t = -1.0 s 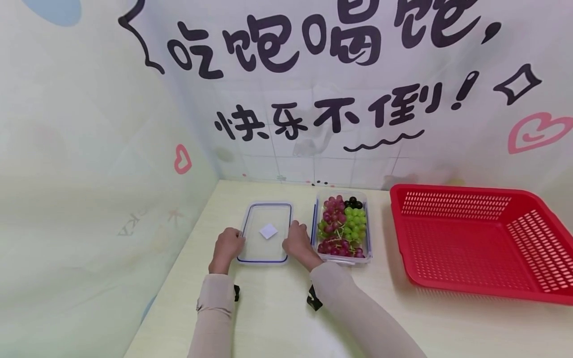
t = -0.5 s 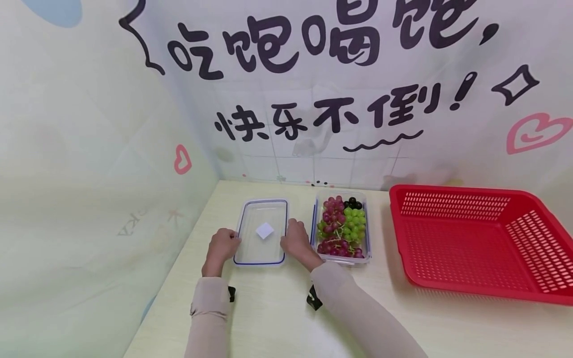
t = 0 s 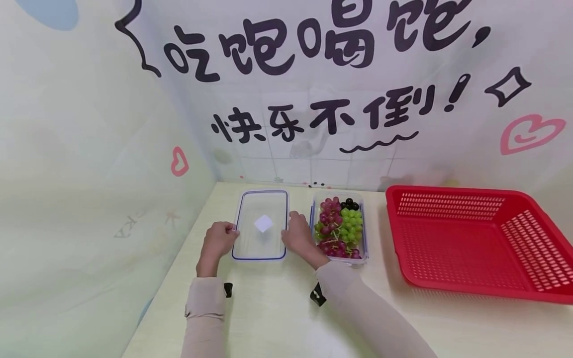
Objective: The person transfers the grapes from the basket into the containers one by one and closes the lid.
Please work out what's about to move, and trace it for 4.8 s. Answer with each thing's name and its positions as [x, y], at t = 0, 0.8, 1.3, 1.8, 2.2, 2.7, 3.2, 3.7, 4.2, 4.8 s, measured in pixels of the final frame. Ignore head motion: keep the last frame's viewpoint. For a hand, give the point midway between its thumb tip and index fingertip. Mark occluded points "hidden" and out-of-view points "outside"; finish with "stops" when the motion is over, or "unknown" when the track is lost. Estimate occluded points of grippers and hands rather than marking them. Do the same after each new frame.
clear plastic lid with blue rim: [262, 225] [293, 198] [313, 192] [325, 183] [329, 177] [333, 174] [335, 176] [336, 186] [334, 195] [334, 204]
left hand: [229, 232] [259, 201] [278, 192] [288, 185] [290, 182] [293, 180] [296, 181] [299, 188] [302, 191] [306, 198]
right hand: [279, 221] [313, 192] [335, 187] [347, 178] [352, 175] [357, 175] [359, 179] [359, 190] [360, 191] [350, 199]

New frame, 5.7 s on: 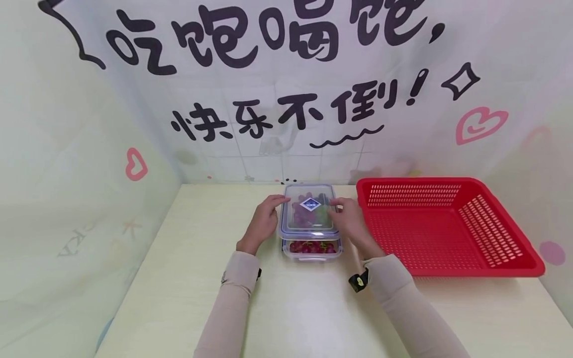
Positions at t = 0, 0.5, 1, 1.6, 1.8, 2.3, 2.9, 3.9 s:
left hand: [275, 203] [285, 197] [281, 196] [281, 196] [282, 196] [282, 197] [276, 200] [280, 205]

